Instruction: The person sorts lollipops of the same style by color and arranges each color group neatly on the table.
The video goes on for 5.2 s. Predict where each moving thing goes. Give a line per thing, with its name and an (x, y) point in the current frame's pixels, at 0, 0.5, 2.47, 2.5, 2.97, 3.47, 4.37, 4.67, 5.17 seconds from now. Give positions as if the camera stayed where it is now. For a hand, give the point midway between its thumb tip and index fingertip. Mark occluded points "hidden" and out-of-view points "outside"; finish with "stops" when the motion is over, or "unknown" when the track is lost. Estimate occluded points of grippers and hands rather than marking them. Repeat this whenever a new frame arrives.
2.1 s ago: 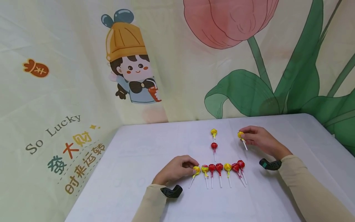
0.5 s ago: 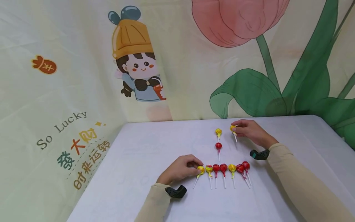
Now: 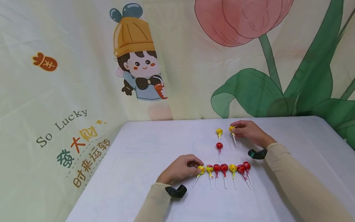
right hand: (221, 128) (219, 128) (215, 129) (215, 129) (217, 128) (217, 129) (226, 133) (228, 136) (231, 143)

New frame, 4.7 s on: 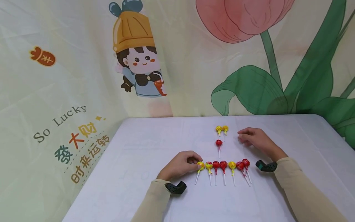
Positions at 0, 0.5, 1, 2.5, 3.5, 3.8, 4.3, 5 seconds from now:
yellow lollipop: (201, 167) (201, 165) (199, 162) (200, 158) (199, 149) (198, 145) (200, 142) (201, 140)
left hand: (192, 163) (192, 161) (191, 158) (191, 154) (189, 143) (190, 140) (190, 137) (192, 135)
right hand: (228, 134) (230, 141) (233, 148) (234, 156) stops

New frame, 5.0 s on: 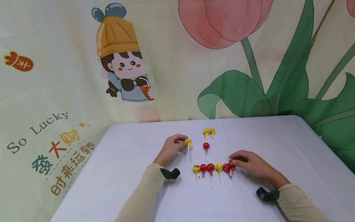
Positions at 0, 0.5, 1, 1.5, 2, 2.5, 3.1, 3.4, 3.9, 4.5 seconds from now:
yellow lollipop: (189, 144) (191, 141) (192, 139) (194, 134) (199, 133) stops
left hand: (179, 139) (182, 136) (183, 135) (185, 130) (189, 129) stops

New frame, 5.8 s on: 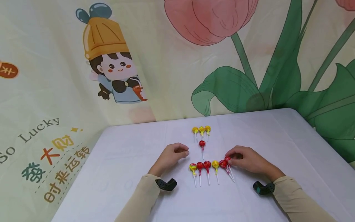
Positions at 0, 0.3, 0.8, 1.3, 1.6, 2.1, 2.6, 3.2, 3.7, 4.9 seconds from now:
red lollipop: (228, 160) (228, 160) (228, 160) (228, 159) (228, 157) (229, 155) (228, 153) (221, 144) (217, 142) (210, 142)
left hand: (179, 150) (180, 156) (183, 161) (184, 163) stops
right hand: (217, 158) (217, 158) (217, 158) (217, 156) (217, 154) (218, 152) (216, 149) (211, 140) (207, 139) (199, 140)

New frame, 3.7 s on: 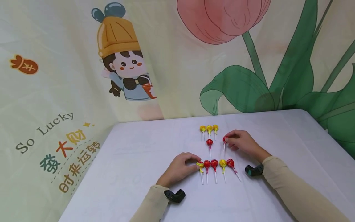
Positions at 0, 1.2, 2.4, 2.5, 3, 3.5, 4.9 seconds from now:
red lollipop: (225, 141) (217, 141) stops
right hand: (215, 138) (207, 138) (206, 139) (206, 139) (206, 139) (207, 140) (216, 149)

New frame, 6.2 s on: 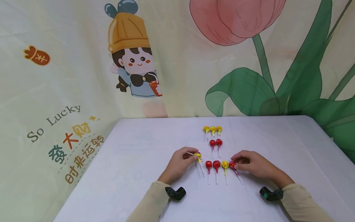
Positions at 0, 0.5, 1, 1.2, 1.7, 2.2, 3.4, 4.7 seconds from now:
yellow lollipop with red marking: (198, 157) (196, 150) (196, 146) (195, 144) (198, 140) (198, 135) (198, 130) (201, 128)
left hand: (188, 153) (187, 147) (187, 142) (187, 140) (188, 136) (189, 132) (189, 127) (191, 125)

